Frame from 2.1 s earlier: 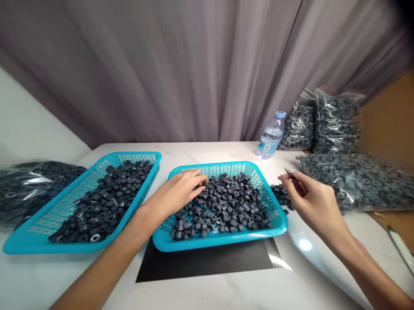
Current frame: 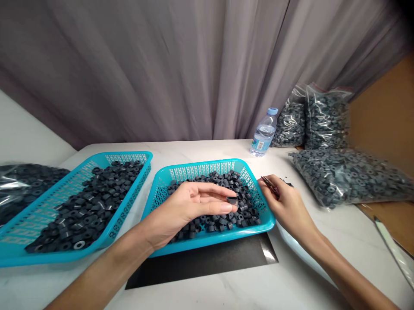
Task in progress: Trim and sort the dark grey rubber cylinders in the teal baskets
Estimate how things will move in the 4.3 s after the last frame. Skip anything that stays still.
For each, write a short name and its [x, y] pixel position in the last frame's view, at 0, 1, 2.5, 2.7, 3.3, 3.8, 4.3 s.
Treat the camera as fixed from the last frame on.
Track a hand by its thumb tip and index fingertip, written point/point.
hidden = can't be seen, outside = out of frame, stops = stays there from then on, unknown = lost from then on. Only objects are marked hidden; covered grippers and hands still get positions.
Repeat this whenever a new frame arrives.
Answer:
pink thread snips: [271, 187] [269, 187] [257, 199] [258, 201] [254, 202] stops
dark grey rubber cylinder: [233, 201] [231, 199] [239, 198] [241, 197] stops
left hand: [234, 208]/[237, 197] [235, 201]/[240, 194] [239, 201]/[241, 199] [240, 203]/[241, 200] stops
right hand: [260, 183]/[260, 188] [259, 184]/[261, 192] [255, 208]/[251, 196] [257, 206]/[251, 198] [255, 206]/[249, 200] stops

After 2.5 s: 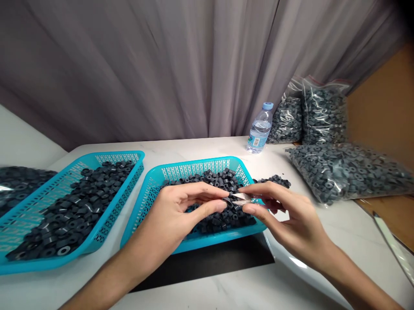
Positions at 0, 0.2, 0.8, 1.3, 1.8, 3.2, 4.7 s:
pink thread snips: [249, 199] [250, 202] [245, 202] [246, 202] [246, 203] hidden [217, 237]
dark grey rubber cylinder: [230, 199] [232, 198] [233, 199] [234, 199] [234, 200] [106, 260] [190, 245]
left hand: [230, 202]/[231, 199] [231, 204]/[232, 201] [234, 207]/[235, 201] [234, 207]/[235, 201] [232, 207]/[235, 200] [101, 262]/[100, 256] [189, 255]/[196, 236]
right hand: [247, 209]/[243, 196] [249, 207]/[243, 199] [247, 207]/[240, 201] [246, 207]/[240, 200] [248, 207]/[241, 203] [205, 193]/[208, 190] [193, 244]/[200, 252]

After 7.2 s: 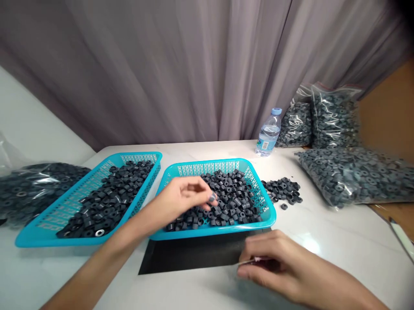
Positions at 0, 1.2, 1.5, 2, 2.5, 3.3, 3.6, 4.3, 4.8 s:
pink thread snips: [254, 261] [263, 216] [303, 179] [299, 182] [293, 185] [274, 230] [270, 232] stops
dark grey rubber cylinder: [212, 199] [238, 220] hidden hidden hidden hidden hidden hidden hidden
dark grey rubber cylinder: hidden hidden hidden hidden hidden [213, 212] [178, 186] hidden hidden
left hand: [217, 193]/[213, 199] [233, 228]/[231, 222] [202, 197]/[200, 196] [222, 189]/[217, 189] [220, 183]/[217, 188] [215, 219]/[214, 206] [178, 191]/[178, 180] [167, 182]/[169, 181] [201, 194]/[198, 200]
right hand: [241, 271]/[247, 281] [245, 224]/[244, 220] [285, 180]/[291, 187] [287, 180]/[288, 181] [284, 185]/[281, 187] [275, 239]/[264, 227] [271, 193]/[272, 194] [231, 189]/[229, 193] [231, 178]/[228, 180]

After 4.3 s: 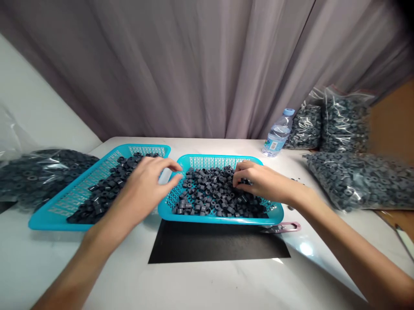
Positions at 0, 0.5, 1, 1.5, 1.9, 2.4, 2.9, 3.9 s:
dark grey rubber cylinder: hidden hidden [206, 191] [208, 186] [211, 190] [213, 192] [238, 246] hidden
left hand: [178, 174]/[179, 172] [210, 188]/[206, 194] [204, 190]/[196, 195] [212, 191]/[204, 186] [214, 194]/[212, 189] [219, 197]/[216, 191] [219, 197]/[213, 191] [198, 188]/[199, 190]
right hand: [240, 185]/[238, 189] [241, 174]/[239, 175] [223, 186]/[221, 188] [216, 193]/[212, 186] [217, 193]/[216, 191] [216, 193]/[219, 192] [222, 195]/[219, 192] [252, 209]/[255, 219]

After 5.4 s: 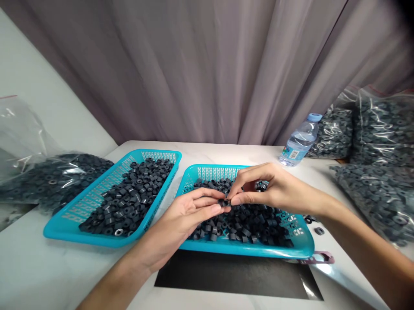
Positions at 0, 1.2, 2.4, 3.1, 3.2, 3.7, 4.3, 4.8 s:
pink thread snips: [313, 259] [313, 259] [313, 259] [313, 259] [313, 259] [319, 269] [250, 218] [234, 206]
dark grey rubber cylinder: [225, 202] [216, 196] hidden hidden hidden hidden hidden hidden
dark grey rubber cylinder: hidden hidden hidden [215, 218] [215, 217] [211, 218] [217, 217] [215, 208]
left hand: [224, 204]/[228, 198] [214, 196]/[222, 192] [180, 191]/[183, 186] [216, 223]/[218, 219] [217, 222]/[218, 218] [216, 221]/[205, 216] [221, 221]/[213, 215] [214, 215]/[212, 206]
right hand: [235, 205]/[230, 204] [222, 202]/[216, 190] [226, 218]/[224, 221] [318, 232]/[318, 239] [321, 246]/[320, 251] [337, 281]/[322, 272] [233, 216]/[245, 225] [215, 214]/[234, 227]

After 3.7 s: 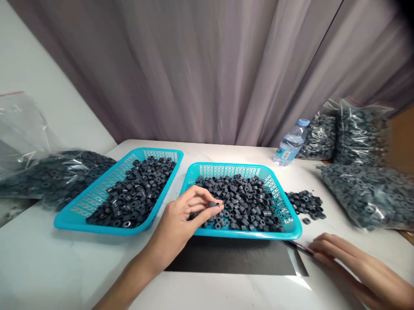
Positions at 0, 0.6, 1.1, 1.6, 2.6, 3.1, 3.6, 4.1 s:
pink thread snips: [305, 250] [250, 203] [236, 195] [238, 200] [249, 182] [262, 169] [262, 172] [262, 172]
dark grey rubber cylinder: [216, 206] [220, 205] [218, 198] [220, 204] hidden hidden hidden hidden
left hand: [220, 208]/[211, 205] [224, 208]/[217, 205] [218, 204]/[216, 197] [224, 209]/[222, 201] [179, 180]/[180, 171] [208, 198]/[210, 196] [214, 194]/[218, 190] [213, 195]/[214, 196]
right hand: [320, 260]/[309, 254] [236, 203]/[245, 212] [220, 202]/[235, 215] [224, 203]/[234, 216] [242, 181]/[243, 191] [253, 170]/[260, 180] stops

